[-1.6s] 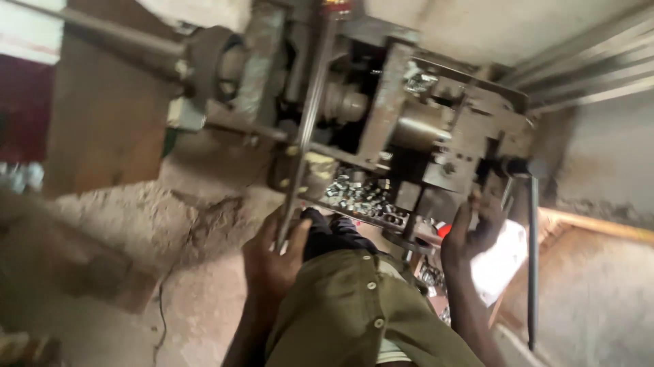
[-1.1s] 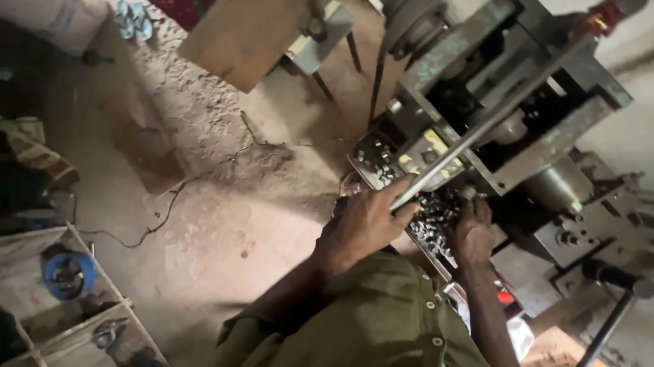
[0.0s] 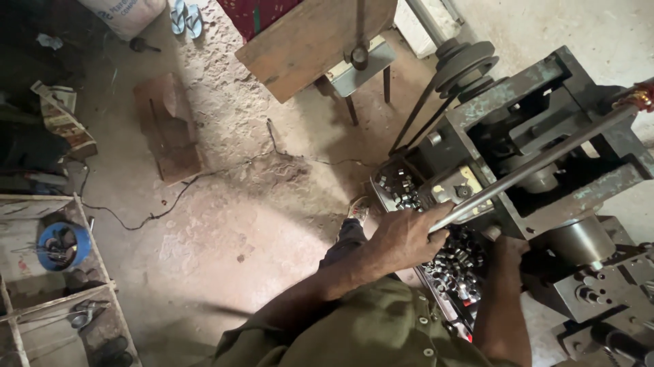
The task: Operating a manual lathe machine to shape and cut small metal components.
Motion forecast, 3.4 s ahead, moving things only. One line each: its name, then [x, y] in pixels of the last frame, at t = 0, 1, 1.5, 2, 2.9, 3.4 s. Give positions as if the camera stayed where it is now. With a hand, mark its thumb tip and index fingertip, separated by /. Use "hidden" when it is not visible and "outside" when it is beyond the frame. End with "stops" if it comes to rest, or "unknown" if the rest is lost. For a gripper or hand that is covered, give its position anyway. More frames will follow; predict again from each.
long steel lever with red cloth tie: [531, 166] [540, 167] [537, 166] [543, 180] [488, 165] [474, 155]
round metal lathe handwheel: [472, 323] [472, 323] [472, 323] [472, 323] [488, 328] [510, 341]
left hand: [444, 234]/[449, 201] [452, 239]/[454, 206] [453, 239]/[451, 204] [452, 250]/[451, 216] [417, 241]/[415, 211] [391, 222]/[402, 186]
right hand: [503, 216]/[520, 205] [463, 255]/[478, 247] unknown

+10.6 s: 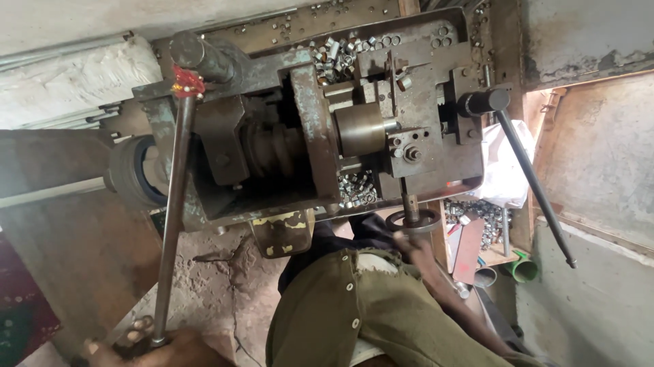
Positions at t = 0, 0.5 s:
right hand: [400, 235]/[400, 238] [455, 214]/[433, 235]

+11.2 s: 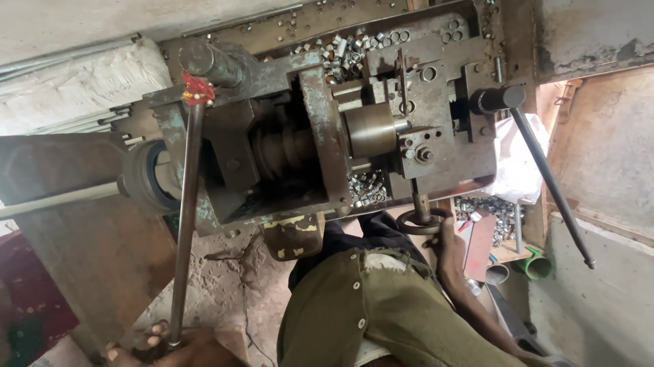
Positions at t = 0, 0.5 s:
right hand: [450, 222]/[430, 231] [471, 215]/[449, 240]

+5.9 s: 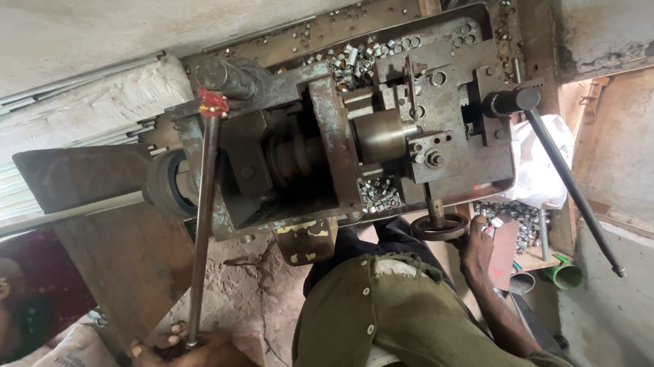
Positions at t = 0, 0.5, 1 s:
right hand: [482, 217]/[456, 231] [466, 223]/[448, 234] [453, 240]/[446, 243]

